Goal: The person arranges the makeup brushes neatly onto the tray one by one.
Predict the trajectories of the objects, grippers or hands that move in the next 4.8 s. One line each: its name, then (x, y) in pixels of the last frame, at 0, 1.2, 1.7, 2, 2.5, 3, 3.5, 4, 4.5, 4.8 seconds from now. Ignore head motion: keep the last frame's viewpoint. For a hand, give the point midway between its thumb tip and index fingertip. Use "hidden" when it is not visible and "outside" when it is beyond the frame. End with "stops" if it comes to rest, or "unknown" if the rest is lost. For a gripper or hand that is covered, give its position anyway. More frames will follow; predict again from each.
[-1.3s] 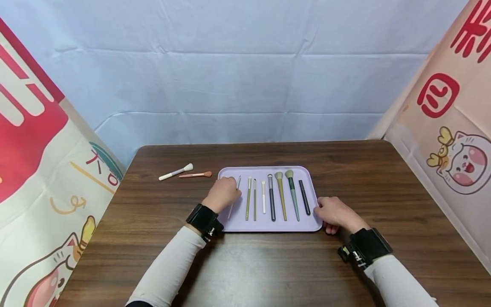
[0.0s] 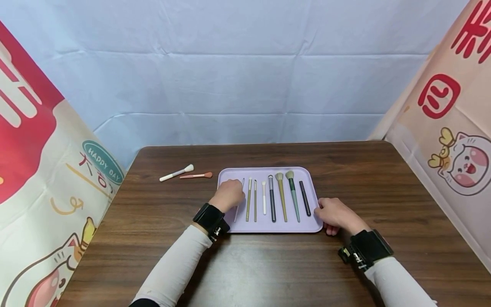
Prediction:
left hand: (245, 196) (247, 195) (242, 185) (239, 183) (225, 180) (215, 179) (209, 177) (206, 176) stops

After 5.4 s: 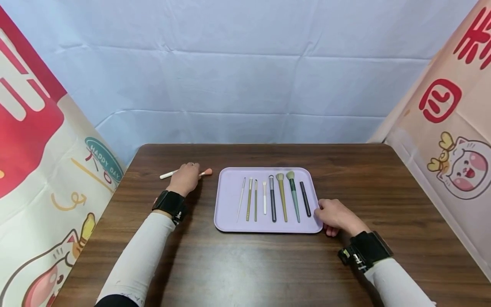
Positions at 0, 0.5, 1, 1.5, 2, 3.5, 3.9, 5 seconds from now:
coral pink makeup brush: (202, 174) (206, 173) (212, 173) (216, 176) (222, 177) (235, 186) stops
left hand: (206, 176) (210, 174) (215, 176) (220, 179) (226, 179) (239, 191) stops

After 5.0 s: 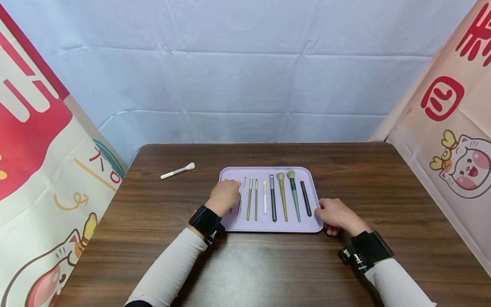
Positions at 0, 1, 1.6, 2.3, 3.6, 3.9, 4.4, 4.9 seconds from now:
left hand: (242, 193) (237, 184) (224, 180) (203, 174) (187, 171) (188, 170) (185, 172) (182, 172)

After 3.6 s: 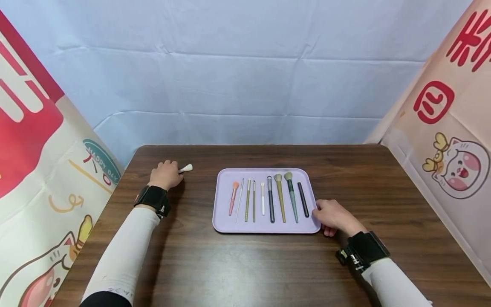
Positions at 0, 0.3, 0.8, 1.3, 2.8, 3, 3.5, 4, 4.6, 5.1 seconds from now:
white fluffy makeup brush: (180, 171) (180, 171) (181, 172) (180, 172) (185, 170) (188, 170) (195, 174) (204, 176) (213, 180) (218, 183)
left hand: (185, 172) (185, 172) (183, 173) (180, 173) (187, 175) (191, 175) (198, 179) (206, 182) (215, 185) (221, 185)

